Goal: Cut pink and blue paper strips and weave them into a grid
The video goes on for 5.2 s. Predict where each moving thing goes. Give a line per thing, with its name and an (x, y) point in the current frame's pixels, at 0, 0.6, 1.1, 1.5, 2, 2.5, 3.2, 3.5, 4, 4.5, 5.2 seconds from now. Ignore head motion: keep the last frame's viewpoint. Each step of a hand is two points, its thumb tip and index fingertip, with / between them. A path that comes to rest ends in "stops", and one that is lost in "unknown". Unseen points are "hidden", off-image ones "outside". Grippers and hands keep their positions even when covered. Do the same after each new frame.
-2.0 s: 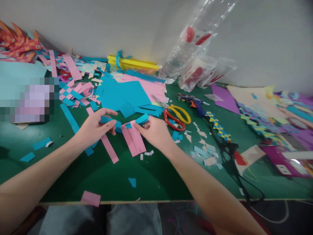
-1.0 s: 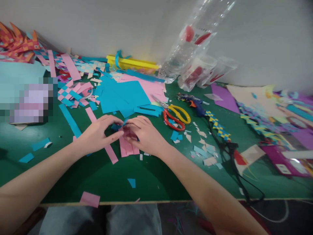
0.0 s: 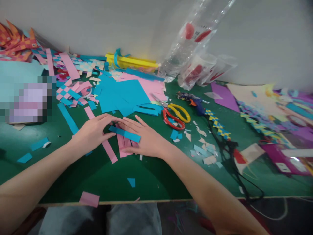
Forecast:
pink paper piece slit into strips: (125, 144) (125, 141) (126, 137) (125, 136) (127, 134) (125, 136) stops
folded blue paper strip with slit: (124, 133) (127, 131) (125, 123) (126, 120) (127, 124) (127, 123) (127, 123) (128, 125) (128, 124) (124, 120) (120, 120)
left hand: (116, 132)/(119, 122) (122, 132)/(122, 129) (120, 128)/(119, 123) (121, 127)/(120, 123) (118, 130)/(116, 120) (116, 130)/(116, 124) (113, 131)/(114, 125) (113, 131)/(115, 127) (122, 132)/(122, 127) (120, 125)/(121, 122) (116, 124)/(117, 121)
right hand: (122, 153)/(116, 125) (120, 148)/(117, 122) (119, 152)/(118, 124) (119, 144)/(119, 125) (127, 139)/(123, 117) (123, 146)/(118, 122) (130, 144)/(125, 118) (127, 144)/(122, 118) (126, 135)/(122, 124) (125, 146)/(123, 135) (122, 138)/(122, 135)

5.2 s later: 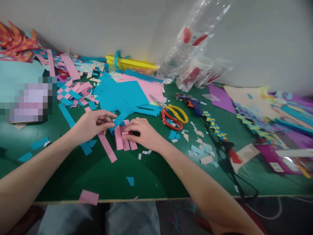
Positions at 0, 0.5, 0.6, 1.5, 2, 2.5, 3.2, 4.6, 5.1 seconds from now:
folded blue paper strip with slit: (120, 120) (123, 129) (122, 127) (122, 133) (121, 129) (123, 131) (124, 130) (127, 129) (127, 128)
left hand: (116, 124)/(117, 121) (116, 125)/(116, 127) (116, 123)/(115, 124) (114, 129)/(117, 131) (117, 128)/(118, 121) (114, 130)/(115, 129) (116, 129)/(116, 129) (120, 134)/(119, 118) (119, 132)/(120, 123)
right hand: (121, 137)/(122, 135) (125, 129)/(126, 133) (124, 130)/(128, 135) (126, 124)/(127, 132) (133, 129)/(133, 129) (132, 139)/(127, 128) (128, 139)/(126, 129) (133, 135)/(130, 124) (131, 134)/(127, 126)

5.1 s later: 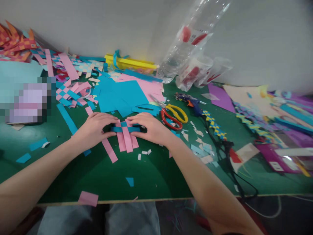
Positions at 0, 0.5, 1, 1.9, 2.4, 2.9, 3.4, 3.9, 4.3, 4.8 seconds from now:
folded blue paper strip with slit: (127, 129) (127, 129) (127, 128) (127, 127) (119, 128) (122, 128) (123, 128) (130, 127) (130, 128) (134, 128)
left hand: (118, 133)/(119, 123) (122, 137)/(122, 120) (121, 136)/(121, 120) (119, 134)/(119, 120) (116, 130)/(111, 129) (117, 130)/(115, 130) (120, 133)/(119, 130) (123, 141)/(126, 123) (123, 139)/(126, 124) (126, 146)/(133, 130)
right hand: (131, 134)/(127, 126) (129, 136)/(125, 123) (133, 132)/(128, 123) (133, 129)/(131, 124) (123, 146)/(116, 120) (125, 147)/(119, 118) (123, 143)/(120, 116) (133, 135)/(129, 123) (128, 137)/(126, 124) (137, 133)/(134, 126)

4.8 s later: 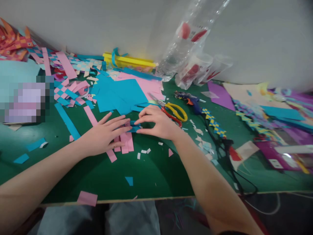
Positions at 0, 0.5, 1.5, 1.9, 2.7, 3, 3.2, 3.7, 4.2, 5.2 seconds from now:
pink paper piece slit into strips: (126, 139) (126, 139) (124, 134) (121, 132) (121, 133) (122, 132) (124, 131) (128, 131) (123, 139) (121, 141)
folded blue paper strip with slit: (133, 127) (132, 127) (126, 121) (124, 121) (117, 120) (118, 119) (124, 120) (125, 122) (120, 129) (119, 128)
left hand: (125, 145)/(132, 129) (124, 149)/(133, 134) (122, 144)/(128, 129) (116, 128)/(119, 120) (109, 123)/(116, 129) (113, 124)/(114, 128) (113, 123)/(114, 127) (115, 126)/(117, 128) (114, 126)/(122, 124) (113, 126)/(120, 127)
right hand: (135, 132)/(133, 125) (137, 130)/(136, 130) (134, 129)/(129, 128) (137, 122)/(133, 120) (119, 139)/(116, 118) (120, 140)/(116, 118) (133, 126)/(122, 118) (131, 125)/(125, 118) (130, 127)/(125, 127) (133, 128)/(125, 129)

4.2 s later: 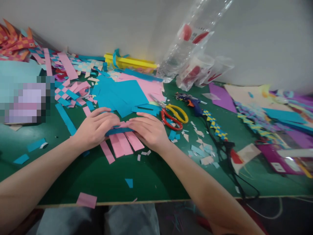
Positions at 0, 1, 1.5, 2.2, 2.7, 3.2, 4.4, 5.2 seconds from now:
folded blue paper strip with slit: (120, 131) (119, 130) (119, 134) (125, 127) (118, 130) (117, 130) (127, 131) (128, 131)
left hand: (115, 127)/(122, 125) (114, 127)/(121, 128) (111, 125)/(124, 127) (117, 134)/(112, 121) (118, 136)/(116, 128) (113, 128)/(114, 128) (116, 135)/(118, 129) (117, 136)/(115, 125)
right hand: (131, 129)/(125, 128) (134, 130)/(125, 130) (131, 135)/(121, 132) (138, 122)/(128, 121) (124, 139)/(118, 131) (123, 145)/(119, 137) (129, 137)/(126, 126) (128, 138)/(123, 128)

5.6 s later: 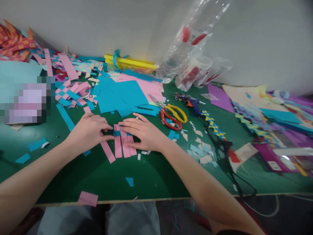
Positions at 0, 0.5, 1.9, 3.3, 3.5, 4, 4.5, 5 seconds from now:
folded blue paper strip with slit: (122, 132) (126, 132) (129, 132) stops
left hand: (116, 136)/(111, 131) (117, 134)/(112, 130) (123, 140)/(128, 126) (115, 129)/(118, 126) (116, 130)/(118, 127) (115, 129)/(117, 128) (115, 128)/(116, 130) (122, 143)/(128, 127)
right hand: (124, 145)/(118, 130) (125, 142)/(119, 127) (134, 134)/(135, 130) (131, 138)/(127, 127) (130, 138)/(127, 126) (131, 138)/(127, 128) (130, 138)/(125, 128) (132, 138)/(129, 126)

